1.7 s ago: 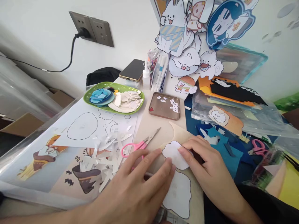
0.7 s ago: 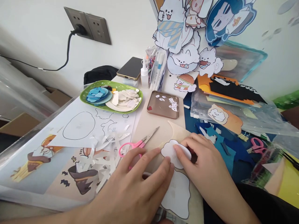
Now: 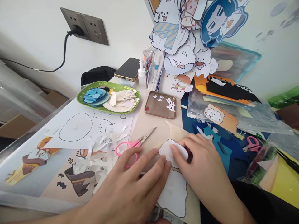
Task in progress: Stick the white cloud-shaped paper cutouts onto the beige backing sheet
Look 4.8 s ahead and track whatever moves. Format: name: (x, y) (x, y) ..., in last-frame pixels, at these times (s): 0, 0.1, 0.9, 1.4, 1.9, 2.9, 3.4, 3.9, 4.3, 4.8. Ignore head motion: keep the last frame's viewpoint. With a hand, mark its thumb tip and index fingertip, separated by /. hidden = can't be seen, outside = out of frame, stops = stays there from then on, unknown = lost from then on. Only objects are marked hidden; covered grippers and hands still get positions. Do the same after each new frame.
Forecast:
left hand: (172, 218)/(172, 167) (174, 218)/(173, 166) (173, 211)/(169, 176) (169, 216)/(169, 173) (168, 215)/(171, 171) (166, 213)/(169, 171) (169, 212)/(170, 169) (170, 213)/(170, 169) (169, 214)/(168, 168) (170, 214)/(171, 168)
right hand: (174, 145)/(182, 158) (174, 146)/(182, 158) (190, 138)/(191, 139) (182, 161)/(170, 158) (184, 157)/(171, 153) (185, 169)/(171, 159) (182, 170)/(170, 158) (185, 173)/(173, 163) (186, 173)/(173, 164) (185, 171)/(175, 163)

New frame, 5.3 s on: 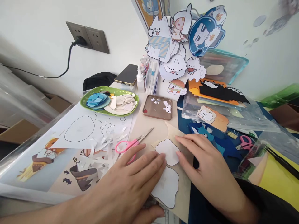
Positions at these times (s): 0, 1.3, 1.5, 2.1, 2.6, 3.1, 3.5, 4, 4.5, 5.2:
small white cloud-shaped paper cutout: (168, 152) (159, 153) (160, 152) (168, 152) (168, 152) (167, 152) (167, 151) (162, 148) (164, 149) (169, 151)
left hand: (167, 208)/(171, 167) (166, 210)/(166, 169) (167, 210)/(166, 168) (166, 211)/(166, 168) (167, 207)/(168, 166) (165, 206)/(170, 166) (164, 206)/(168, 165) (163, 206)/(168, 165) (164, 201)/(166, 165) (165, 204)/(166, 163)
right hand: (180, 152)/(174, 140) (172, 163)/(163, 160) (173, 160)/(163, 156) (173, 145)/(170, 144) (172, 144)/(170, 145) (172, 144)/(170, 146) (172, 142)/(172, 139) (170, 148)/(164, 144) (172, 153)/(168, 141) (176, 158)/(169, 136)

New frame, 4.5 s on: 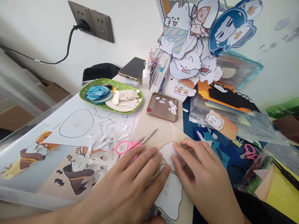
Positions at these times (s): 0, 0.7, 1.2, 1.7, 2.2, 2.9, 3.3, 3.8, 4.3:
small white cloud-shaped paper cutout: (168, 154) (173, 156) (173, 156) (184, 162) (191, 151) (194, 169) (196, 177) (197, 179) (188, 172)
beige backing sheet: (174, 175) (174, 175) (174, 175) (182, 171) (192, 165) (195, 176) (194, 185) (191, 187) (190, 177)
left hand: (167, 213)/(170, 171) (168, 215)/(170, 169) (170, 219)/(173, 170) (157, 199)/(159, 160) (187, 164)/(167, 161) (184, 189)/(169, 195) (189, 212)/(175, 188) outside/(178, 212) (183, 194)/(167, 190)
right hand: (177, 158)/(173, 145) (180, 164)/(174, 139) (194, 148)/(191, 134) (219, 149)/(216, 136) (272, 184)/(232, 145) (210, 199)/(192, 157) (215, 211)/(192, 161) (210, 200)/(182, 155) (197, 193)/(186, 156)

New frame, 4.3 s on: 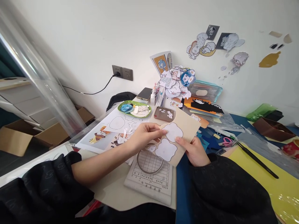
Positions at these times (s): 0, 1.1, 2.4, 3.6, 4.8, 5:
small white cloud-shaped paper cutout: (172, 132) (168, 138) (170, 135) (170, 134) (167, 143) (168, 144)
beige backing sheet: (176, 139) (172, 144) (176, 139) (176, 140) (174, 150) (174, 150)
left hand: (168, 132)/(163, 136) (165, 130)/(166, 134) (171, 141)/(161, 146) (170, 135)/(164, 142) (169, 135)/(167, 137) (169, 136)/(167, 137)
right hand: (176, 137)/(174, 130) (171, 142)/(168, 134) (177, 137)/(172, 136) (180, 134)/(177, 127) (176, 140)/(172, 141) (176, 140)/(172, 142)

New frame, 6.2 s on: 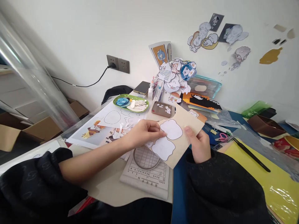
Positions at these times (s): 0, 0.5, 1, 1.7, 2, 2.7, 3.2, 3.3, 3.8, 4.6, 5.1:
small white cloud-shaped paper cutout: (171, 129) (170, 129) (170, 133) (165, 132) (163, 136) (163, 137) (169, 139) (169, 139) (170, 139) (169, 141) (166, 141)
beige backing sheet: (176, 137) (176, 137) (172, 141) (171, 139) (172, 131) (171, 133) (172, 149) (172, 149) (172, 150) (171, 150) (167, 150)
left hand: (168, 135)/(162, 137) (170, 136)/(171, 130) (170, 136)/(168, 137) (170, 136)/(171, 122) (165, 140)/(171, 121) (167, 142)/(170, 120) (171, 145)/(176, 123) (171, 145)/(177, 124) (171, 146)/(177, 123) (172, 136)/(171, 121) (169, 131)/(168, 121)
right hand: (186, 126)/(185, 122) (177, 131)/(179, 120) (177, 132)/(175, 129) (171, 137)/(166, 134) (168, 139)/(165, 140) (170, 141)/(166, 137) (176, 134)/(179, 143) (176, 134)/(178, 143) (176, 133)/(178, 143) (173, 133)/(176, 144) (170, 136)/(175, 146)

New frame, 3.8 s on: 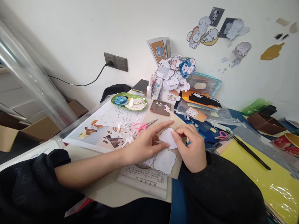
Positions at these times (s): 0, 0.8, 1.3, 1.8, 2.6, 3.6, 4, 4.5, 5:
small white cloud-shaped paper cutout: (168, 138) (168, 140) (165, 140) (167, 140) (167, 140) (167, 140) (167, 140) (166, 139) (165, 129)
beige backing sheet: (171, 149) (169, 149) (166, 149) (168, 148) (167, 147) (168, 148) (168, 149) (167, 149) (170, 134)
left hand: (170, 145)/(176, 122) (171, 135)/(170, 119) (167, 129)/(167, 119) (168, 130)/(167, 119) (167, 128)/(168, 120) (169, 130)/(169, 121) (170, 132)/(170, 123) (168, 132)/(168, 124) (165, 122)/(165, 114)
right hand: (175, 132)/(177, 141) (172, 132)/(175, 142) (168, 135)/(174, 145) (168, 134)/(172, 143) (168, 133)/(171, 143) (168, 133)/(173, 143) (167, 133)/(170, 143) (165, 139)/(171, 145) (175, 130)/(176, 128)

